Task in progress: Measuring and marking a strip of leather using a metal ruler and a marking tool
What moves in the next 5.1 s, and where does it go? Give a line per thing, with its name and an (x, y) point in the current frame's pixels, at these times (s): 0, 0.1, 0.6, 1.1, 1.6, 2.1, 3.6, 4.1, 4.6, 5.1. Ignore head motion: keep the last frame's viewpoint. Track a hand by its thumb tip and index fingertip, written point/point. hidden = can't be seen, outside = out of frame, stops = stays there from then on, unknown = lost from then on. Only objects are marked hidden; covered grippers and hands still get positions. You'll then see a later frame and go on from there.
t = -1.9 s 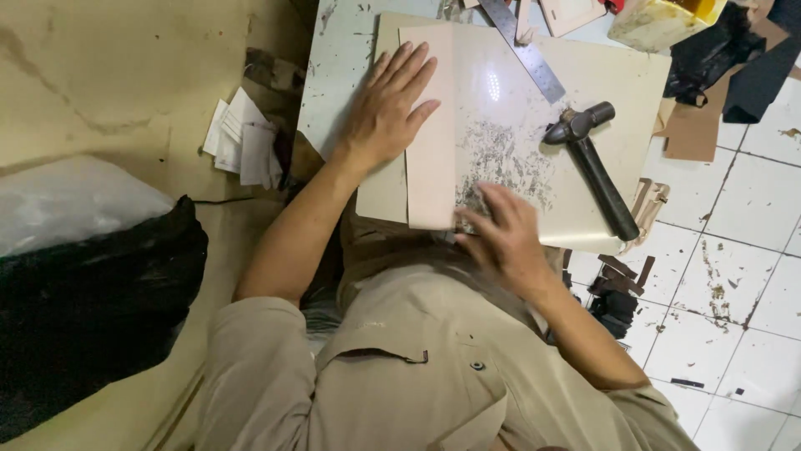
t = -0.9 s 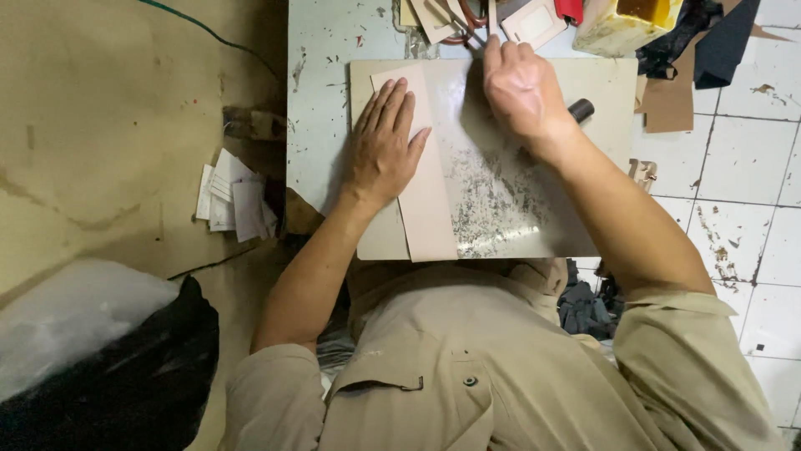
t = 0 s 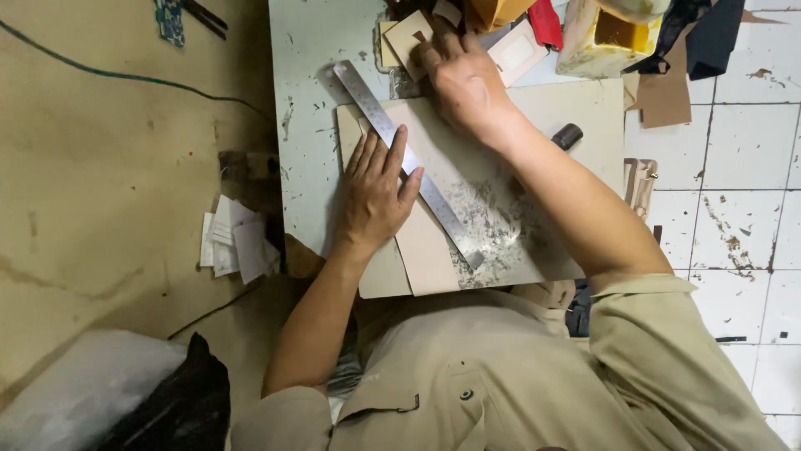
metal ruler: (407, 163) (407, 164) (405, 163) (402, 177) (406, 180) (407, 184) stops
pale leather strip: (411, 203) (411, 202) (411, 201) (409, 218) (413, 223) stops
thin brass marking tool: hidden hidden (491, 87) (488, 108) hidden hidden hidden hidden hidden hidden
yellow glue container: (608, 40) (608, 40) (608, 40) (608, 40) (608, 40) (608, 40) (608, 40) (618, 32) (631, 22) (631, 22)
beige card with cut-out window: (411, 41) (406, 34) (372, 37) stops
left hand: (421, 172)/(401, 127) (421, 171)/(401, 127) (422, 174)/(401, 127) (421, 189)/(402, 146) (422, 191)/(404, 148) (420, 192)/(402, 150) (423, 193)/(411, 156) (425, 193)/(413, 155) (418, 187)/(400, 153) (417, 186)/(395, 151)
right hand: (429, 68)/(425, 37) (437, 63)/(423, 45) (503, 108)/(516, 76) (525, 106)/(504, 97) (511, 99)/(506, 95) (469, 95)/(488, 81) unknown

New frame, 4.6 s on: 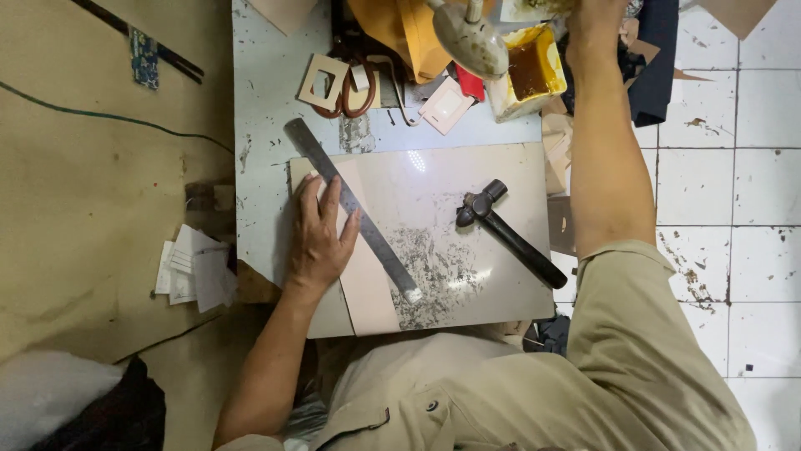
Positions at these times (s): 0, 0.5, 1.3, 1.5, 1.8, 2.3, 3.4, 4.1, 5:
metal ruler: (354, 209) (353, 210) (355, 209) (352, 212) (348, 213) (365, 212) (369, 252) stops
thin brass marking tool: hidden hidden hidden hidden (415, 298) hidden hidden (396, 369) (399, 371)
left hand: (357, 210)/(338, 179) (355, 209)/(335, 178) (356, 208)/(338, 180) (351, 209)/(334, 182) (342, 221)/(326, 199) (375, 346)/(368, 329) (351, 219)/(350, 195) (357, 222)/(350, 193) (357, 226)/(351, 194)

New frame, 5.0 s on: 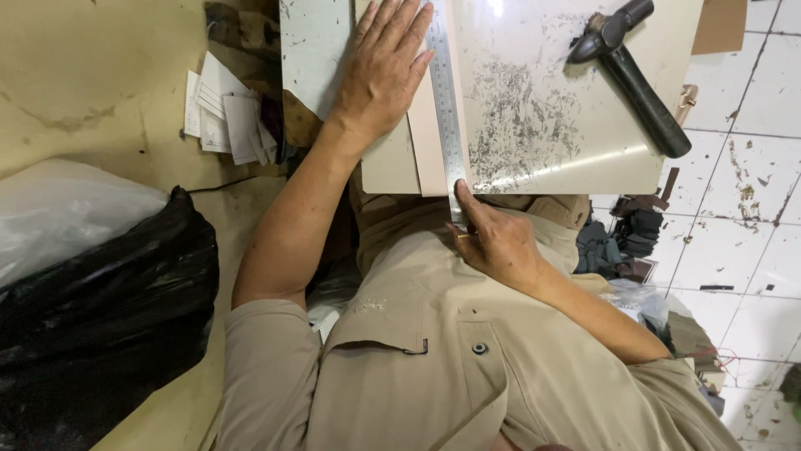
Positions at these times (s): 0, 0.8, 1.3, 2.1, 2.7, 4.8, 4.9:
thin brass marking tool: (466, 234) (464, 236) (467, 236) (503, 164) (483, 152) (476, 182) (501, 192)
left hand: (431, 53)/(428, 3) (433, 55)/(428, 3) (434, 57)/(428, 3) (453, 148)/(427, 21) (453, 146)/(428, 22) (457, 145)/(414, 65) unknown
right hand: (452, 226)/(463, 185) (451, 227)/(462, 184) (452, 226)/(462, 184) (503, 163)/(495, 160) (480, 150)/(476, 149) (496, 194)/(482, 190) (504, 196)/(493, 190)

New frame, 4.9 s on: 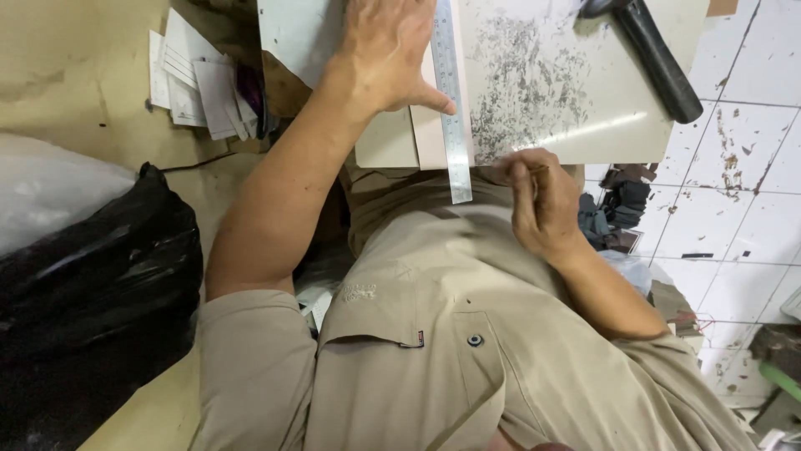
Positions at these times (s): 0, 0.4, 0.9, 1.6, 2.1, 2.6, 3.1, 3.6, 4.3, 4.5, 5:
metal ruler: (445, 65) (439, 67) outside outside outside outside outside outside stops
thin brass marking tool: (511, 165) (497, 189) (572, 9) (558, 11) outside outside outside outside outside stops
right hand: (513, 169)/(501, 163) (480, 192)/(482, 196) (536, 12)/(526, 12) (522, 19)/(524, 35) (530, 1)/(530, 25) outside/(553, 10) outside/(546, 10) outside outside stops

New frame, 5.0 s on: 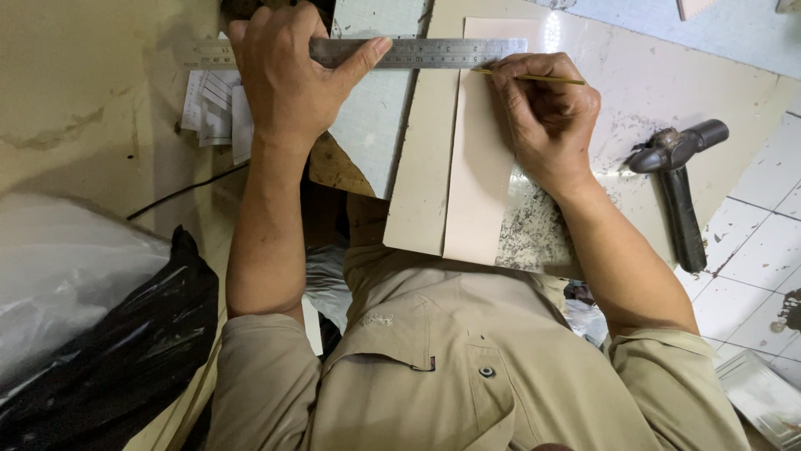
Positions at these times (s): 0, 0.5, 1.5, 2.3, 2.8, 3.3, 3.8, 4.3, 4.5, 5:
metal ruler: (352, 53) (352, 53) (367, 225) (368, 227) (375, 220) (355, 206) (360, 211) (359, 210) (358, 213) (352, 206)
pale leather strip: (486, 142) (486, 142) (486, 142) (481, 176) (477, 172) (475, 173) (477, 179) (478, 184) (482, 180) (482, 180)
thin brass marking tool: (528, 76) (529, 78) (603, 224) (533, 107) hidden hidden hidden hidden (504, 299) (514, 248)
left hand: (388, 44)/(315, 55) (388, 44)/(315, 55) (391, 222)/(330, 231) (393, 221)/(341, 230) (402, 220)/(347, 223) (371, 199)/(318, 211) (383, 207)/(326, 216) (382, 206)/(327, 216) (383, 209)/(326, 219) (378, 198)/(322, 210)
right hand: (502, 74)/(503, 76) (504, 77)/(502, 77) (576, 212)/(589, 216) (536, 70)/(531, 75) unknown

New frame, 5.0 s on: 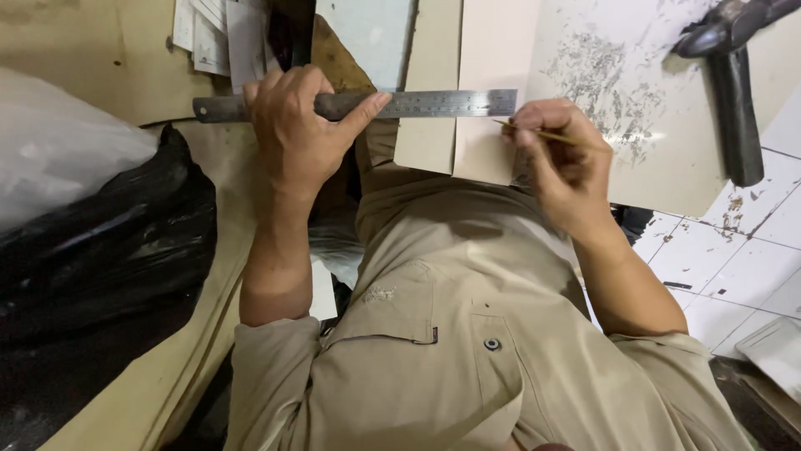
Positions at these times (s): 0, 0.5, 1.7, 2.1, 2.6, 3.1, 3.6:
metal ruler: (355, 105) (353, 106) (355, 105) (355, 105) outside (459, 39) (475, 52)
thin brass marking tool: (541, 133) (518, 130) (515, 132) (514, 131) (552, 154) (547, 169) (531, 176)
left hand: (384, 96)/(322, 110) (388, 98)/(323, 109) (389, 97)/(324, 107) (389, 96)/(323, 110) (349, 77)/(346, 86) (456, 68)/(445, 57) (473, 81)/(455, 70)
right hand: (525, 131)/(519, 127) (490, 127)/(493, 124) (490, 123)/(487, 126) (492, 126)/(491, 128) (526, 152)/(526, 145) (517, 167)/(514, 158) (514, 172)/(507, 160)

